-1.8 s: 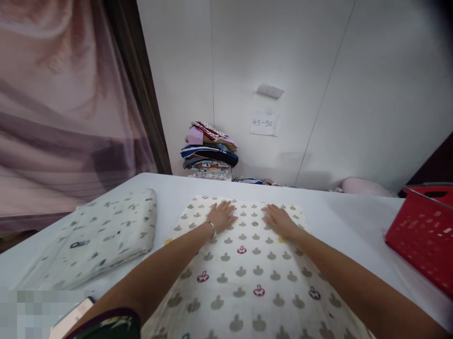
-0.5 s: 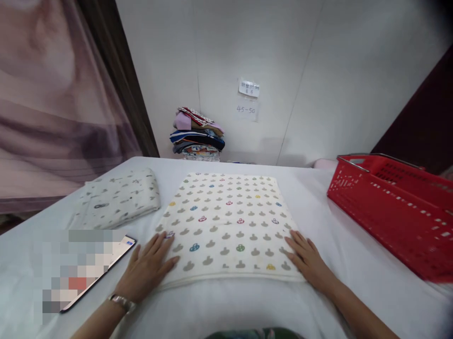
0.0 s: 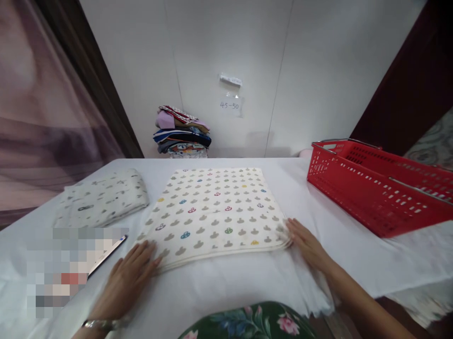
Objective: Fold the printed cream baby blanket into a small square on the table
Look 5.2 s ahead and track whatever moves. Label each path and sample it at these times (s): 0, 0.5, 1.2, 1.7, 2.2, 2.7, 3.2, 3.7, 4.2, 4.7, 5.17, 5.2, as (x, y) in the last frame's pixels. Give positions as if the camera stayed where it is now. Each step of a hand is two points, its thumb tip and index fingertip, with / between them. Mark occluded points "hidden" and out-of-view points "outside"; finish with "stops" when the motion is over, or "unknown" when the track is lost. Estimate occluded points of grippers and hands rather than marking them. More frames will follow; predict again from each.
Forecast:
left hand: (152, 262)/(157, 248) (269, 243)/(269, 241) (284, 240)/(281, 238) (283, 235)/(280, 239) (283, 236)/(281, 240) (277, 228)/(277, 233) (289, 237)/(285, 238) (286, 240)/(283, 234) (281, 232)/(282, 229) (288, 241)/(289, 237) (286, 210)/(279, 216) (287, 209)/(279, 216)
right hand: (291, 235)/(286, 224) (292, 235)/(292, 239) (295, 234)/(294, 237) (288, 240)/(290, 244) (293, 231)/(294, 237) (294, 235)/(294, 239) (290, 228)/(294, 234) (290, 227)/(295, 234) (291, 233)/(294, 238) (290, 227)/(289, 230) (287, 230)/(284, 225) (287, 230)/(285, 225)

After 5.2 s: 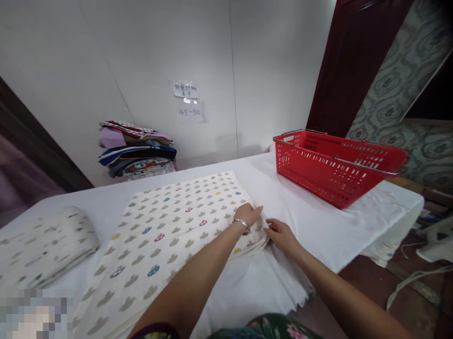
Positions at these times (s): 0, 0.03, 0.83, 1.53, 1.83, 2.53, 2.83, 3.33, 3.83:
left hand: (261, 209)/(256, 217) (262, 208)/(256, 217) (256, 213)/(258, 214) (261, 211)/(261, 213) (255, 210)/(253, 205) (250, 202)/(247, 205) (252, 202)/(245, 201) (251, 200)/(251, 202) (252, 210)/(251, 202)
right hand: (265, 229)/(262, 225) (265, 229)/(263, 224) (266, 231)/(263, 219) (267, 230)/(264, 218) (267, 230)/(262, 221) (268, 231)/(260, 226) (268, 231)/(259, 225) (268, 231)/(260, 225) (268, 230)/(267, 216)

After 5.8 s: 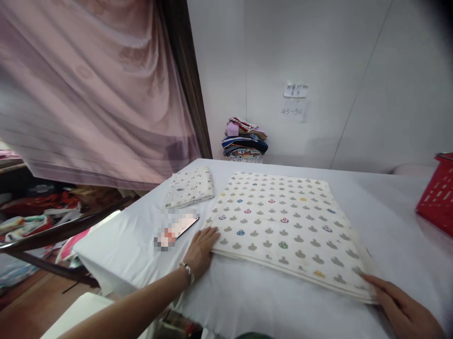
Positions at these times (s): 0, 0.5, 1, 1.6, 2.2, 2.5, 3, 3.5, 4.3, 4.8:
cream mushroom-print baby blanket: (272, 213) (273, 215) (270, 214) (268, 217) (266, 214) (266, 211) (268, 217) (268, 221) stops
left hand: (205, 250)/(220, 235) (205, 253)/(225, 239) (206, 252)/(223, 237) (208, 248)/(221, 232) (208, 248)/(221, 232) (206, 247)/(219, 230) (198, 258)/(210, 252) (213, 262)/(217, 249) (232, 236)/(231, 219) (230, 237)/(230, 221)

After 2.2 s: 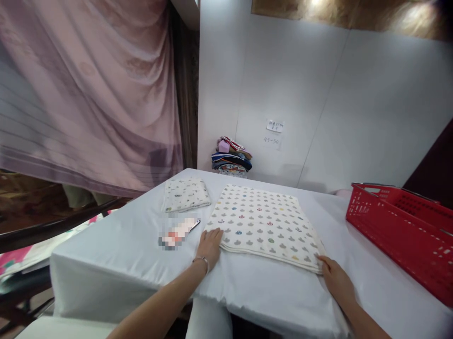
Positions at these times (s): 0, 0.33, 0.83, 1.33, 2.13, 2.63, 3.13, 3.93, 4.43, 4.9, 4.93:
cream mushroom-print baby blanket: (259, 217) (259, 214) (263, 218) (262, 221) (258, 224) (258, 226) (259, 225) (261, 234) (260, 235) (259, 231) (259, 231)
left hand: (212, 244)/(222, 232) (210, 244)/(220, 230) (207, 250)/(218, 246) (221, 252)/(221, 244) (230, 236)/(228, 223) (227, 238)/(226, 224) (233, 234)/(231, 221) (229, 190)/(224, 190) (227, 188)/(223, 187) (237, 198)/(233, 194) (237, 202)/(234, 197)
right hand: (324, 263)/(318, 257) (322, 260)/(319, 255) (340, 263)/(335, 261) (336, 270)/(331, 267) (301, 200)/(301, 206) (297, 199)/(298, 201) (283, 205)/(283, 201) (274, 209)/(276, 205) (275, 210)/(276, 205) (278, 215)/(279, 209) (280, 219)/(281, 213)

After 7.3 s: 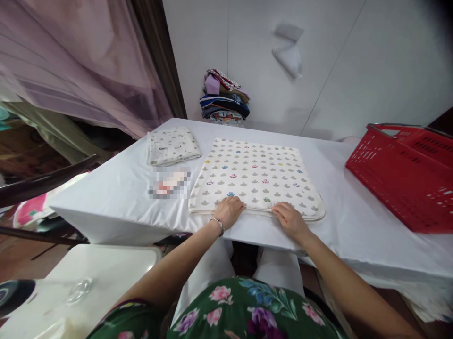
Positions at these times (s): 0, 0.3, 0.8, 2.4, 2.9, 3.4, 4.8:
cream mushroom-print baby blanket: (255, 174) (254, 174) (254, 174) (250, 181) (248, 189) (248, 188) (257, 168)
left hand: (244, 207)/(243, 208) (243, 207)/(242, 207) (242, 212)/(245, 213) (211, 153)/(203, 154) unknown

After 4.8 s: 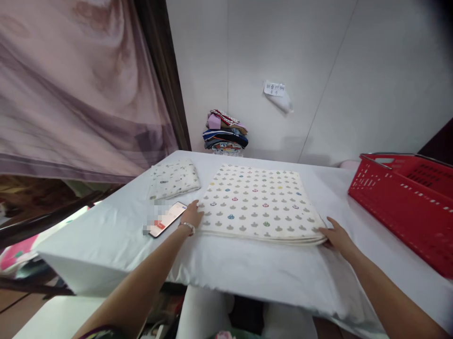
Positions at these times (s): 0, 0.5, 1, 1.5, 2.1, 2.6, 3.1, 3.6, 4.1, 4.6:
left hand: (202, 211)/(198, 202) (220, 229)/(222, 226) (232, 231)/(233, 231) (236, 234)/(237, 235) (235, 234)/(237, 234) (241, 235)/(240, 239) (242, 238)/(242, 237) (201, 233)/(204, 228) (197, 234)/(201, 228) (197, 233)/(200, 228)
right hand: (319, 225)/(327, 219) (295, 239)/(290, 236) (261, 235)/(257, 239) (258, 241)/(255, 238) stops

